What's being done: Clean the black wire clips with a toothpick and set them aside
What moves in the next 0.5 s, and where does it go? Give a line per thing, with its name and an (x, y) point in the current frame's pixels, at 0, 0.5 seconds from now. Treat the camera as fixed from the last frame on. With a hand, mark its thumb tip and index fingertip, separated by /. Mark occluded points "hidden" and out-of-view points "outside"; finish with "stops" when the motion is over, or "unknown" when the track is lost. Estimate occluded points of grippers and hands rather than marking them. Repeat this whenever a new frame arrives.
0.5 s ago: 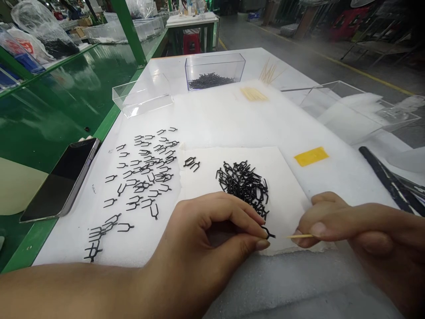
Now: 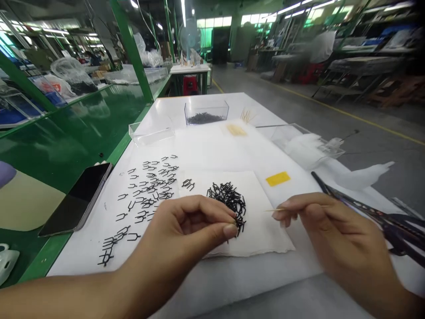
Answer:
wooden toothpick: (278, 210) (286, 219)
left hand: (238, 228)/(235, 229) (206, 149)/(202, 149)
right hand: (305, 202)/(284, 210) (315, 211)/(288, 218)

